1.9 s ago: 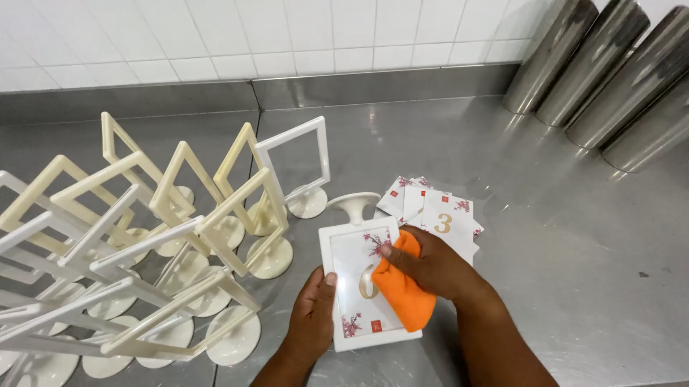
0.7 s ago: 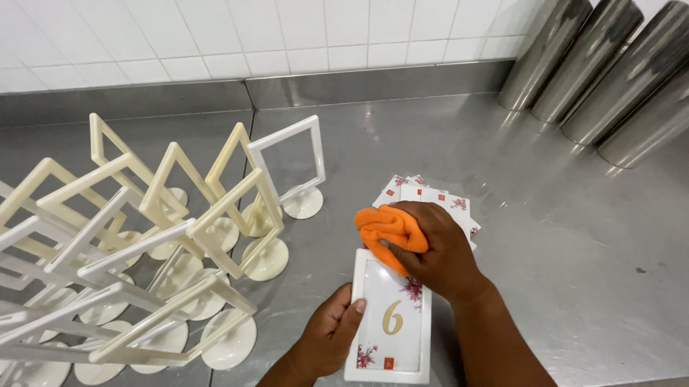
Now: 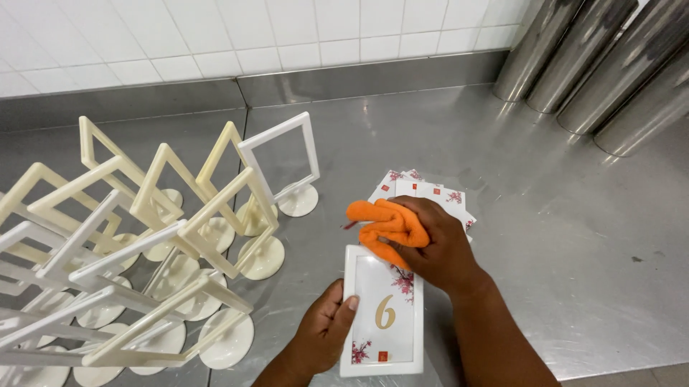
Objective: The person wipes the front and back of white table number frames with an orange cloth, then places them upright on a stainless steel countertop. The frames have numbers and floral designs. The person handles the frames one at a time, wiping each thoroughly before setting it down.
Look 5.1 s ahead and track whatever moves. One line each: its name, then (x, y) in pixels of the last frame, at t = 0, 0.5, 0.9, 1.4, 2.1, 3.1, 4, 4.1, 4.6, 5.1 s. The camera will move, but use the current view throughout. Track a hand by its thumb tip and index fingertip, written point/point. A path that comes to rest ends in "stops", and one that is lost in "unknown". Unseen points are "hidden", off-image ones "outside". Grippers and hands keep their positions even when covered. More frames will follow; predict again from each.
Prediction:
white table number frame with gold 9: (383, 311) (375, 315) (354, 233) (335, 201) (318, 205) (345, 213) (342, 245) (341, 243) (342, 241) (321, 239)
orange cloth: (386, 227) (395, 232) (415, 202) (400, 208) (389, 226) (408, 236) (405, 252) (405, 250) (394, 253) (432, 205)
left hand: (355, 300)/(372, 291) (344, 291)/(362, 286) (288, 321)/(313, 240) (332, 236)/(329, 197) (319, 239)/(320, 209) (334, 244)/(344, 220) (304, 276)/(317, 251) (302, 275)/(327, 271) (309, 275)/(320, 250) (285, 273)/(276, 228)
right hand: (388, 238)/(391, 205) (402, 237)/(390, 214) (413, 200)/(421, 196) (395, 206)/(408, 198) (383, 216)/(392, 207) (404, 229)/(402, 206) (382, 238)/(373, 244) (384, 240)/(368, 237) (374, 240)/(371, 227) (436, 221)/(439, 193)

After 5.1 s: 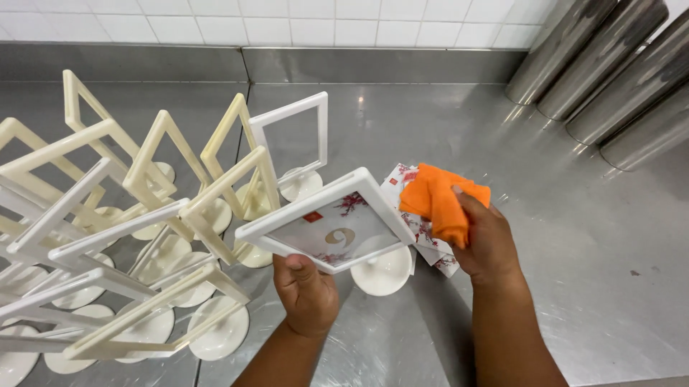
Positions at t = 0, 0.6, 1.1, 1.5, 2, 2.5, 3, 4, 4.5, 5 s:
white table number frame with gold 9: (332, 228) (354, 241) (323, 229) (323, 269) (309, 242) (364, 280) (339, 260) (337, 257) (346, 265) (329, 255)
orange cloth: (442, 201) (409, 261) (411, 230) (381, 240) (389, 223) (391, 220) (396, 237) (389, 273) (376, 251) (424, 251)
left hand: (292, 261)/(283, 212) (313, 267)/(320, 234) (277, 251)/(290, 219) (317, 252)/(312, 213) (376, 276)/(311, 194) (395, 318)/(367, 217) (374, 300)/(346, 213) (369, 292)/(336, 218) (378, 305)/(320, 215) (366, 287)/(330, 205)
right hand: (445, 219)/(451, 189) (393, 259)/(351, 227) (405, 206)/(382, 217) (367, 251)/(349, 238) (371, 232)/(387, 203) (366, 227)/(358, 205) (395, 263)/(393, 210) (396, 293)/(378, 276) (392, 271)/(356, 238) (419, 259)/(410, 235)

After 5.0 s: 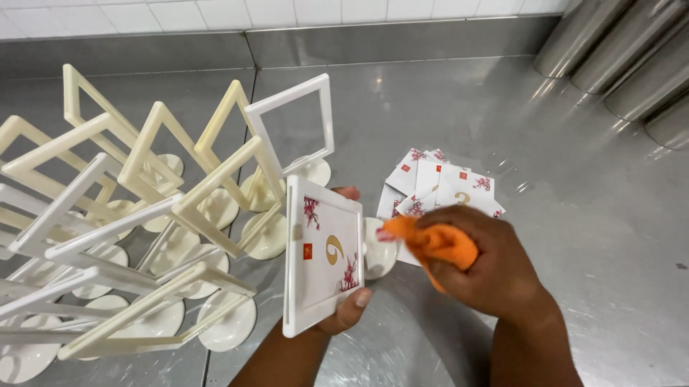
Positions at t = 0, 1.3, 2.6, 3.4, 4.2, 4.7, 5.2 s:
white table number frame with gold 9: (327, 254) (298, 233) (399, 269) (372, 309) (384, 256) (336, 225) (335, 226)
orange cloth: (435, 245) (415, 248) (438, 220) (380, 231) (436, 219) (396, 246) (409, 283)
left hand: (367, 288)/(329, 199) (290, 303)/(319, 182) (356, 273)/(432, 245) (333, 266)/(421, 239) (320, 259)/(416, 219) (282, 240)/(357, 183) (279, 266)/(371, 190)
right hand: (430, 254)/(420, 228) (394, 249)/(371, 223) (433, 223)/(434, 196) (370, 262)/(363, 224) (441, 235)/(434, 201) (391, 263)/(383, 242) (422, 298)/(383, 284)

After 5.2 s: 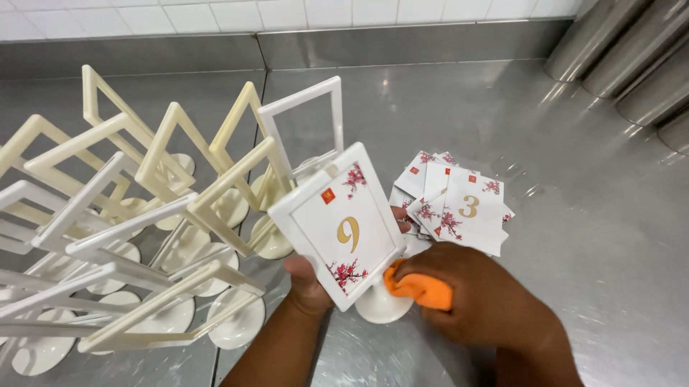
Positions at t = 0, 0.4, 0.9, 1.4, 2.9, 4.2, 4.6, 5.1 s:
white table number frame with gold 9: (344, 230) (351, 234) (338, 232) (338, 230) (310, 235) (337, 234) (342, 229) (335, 221)
orange cloth: (418, 287) (396, 319) (415, 280) (406, 284) (424, 301) (427, 301) (411, 291) (385, 293)
left hand: (291, 269)/(380, 195) (327, 283)/(371, 195) (290, 282)/(370, 194) (303, 288)/(371, 197) (254, 270)/(361, 202) (300, 249)/(373, 195) (332, 256)/(369, 195) (338, 245)/(336, 186)
right hand: (430, 303)/(392, 288) (404, 335)/(380, 327) (402, 279)/(397, 280) (421, 296)/(392, 294) (421, 312)/(380, 294) (414, 320)/(391, 290) (423, 301)/(388, 283) (389, 306)/(378, 291)

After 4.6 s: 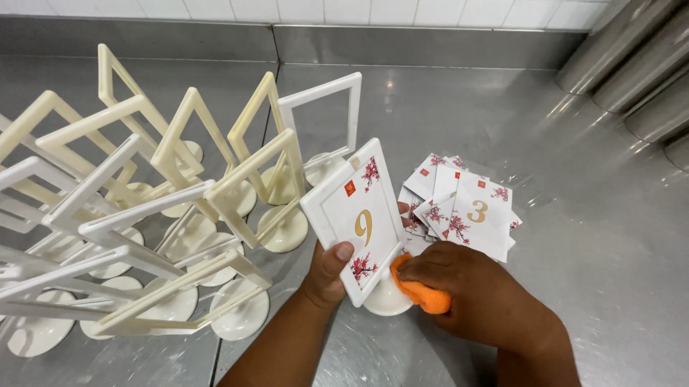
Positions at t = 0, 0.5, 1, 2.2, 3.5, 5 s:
white table number frame with gold 9: (360, 221) (350, 213) (337, 208) (330, 223) (329, 220) (362, 206)
orange cloth: (420, 288) (394, 289) (377, 307) (422, 282) (427, 259) (413, 301)
left hand: (351, 247)/(386, 190) (354, 237)/(351, 179) (343, 231)/(339, 179) (290, 265)/(358, 183) (310, 254)/(351, 177) (412, 242)/(310, 169)
right hand: (431, 299)/(398, 279) (397, 302)/(387, 286) (388, 347)/(349, 294) (424, 291)/(391, 262) (421, 283)/(404, 249) (416, 311)/(375, 271)

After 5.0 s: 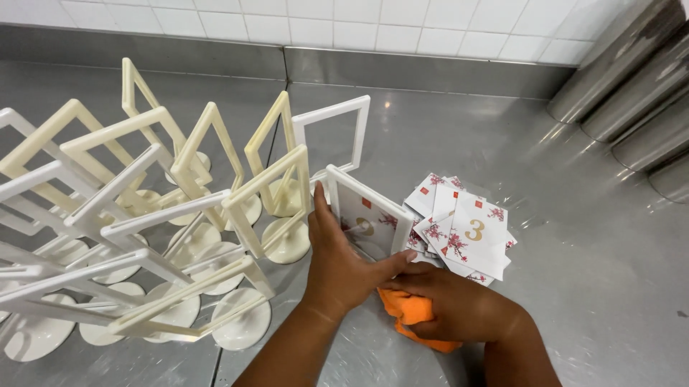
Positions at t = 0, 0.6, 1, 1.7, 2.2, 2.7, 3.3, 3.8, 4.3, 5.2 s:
white table number frame with gold 9: (366, 220) (364, 221) (373, 227) (374, 226) (370, 230) (384, 238) (410, 226) (519, 139) (526, 82) (505, 80)
orange cloth: (412, 315) (403, 316) (376, 327) (419, 340) (438, 325) (446, 311) (446, 311) (446, 311) (454, 303) (451, 284)
left hand: (413, 256)/(316, 183) (416, 247)/(323, 204) (426, 256)/(334, 214) (420, 256)/(330, 202) (417, 257)/(313, 190) (425, 264)/(327, 195) (401, 244)/(357, 196) (454, 293)/(425, 221) (435, 309)/(452, 297) (429, 302)/(447, 294)
right hand: (415, 326)/(375, 285) (421, 343)/(383, 278) (392, 338)/(361, 294) (428, 374)/(386, 333) (432, 336)/(405, 297) (451, 270)/(464, 221) (450, 233)/(442, 231) (576, 153)/(579, 131) (570, 80)/(574, 60) (538, 76)/(539, 58)

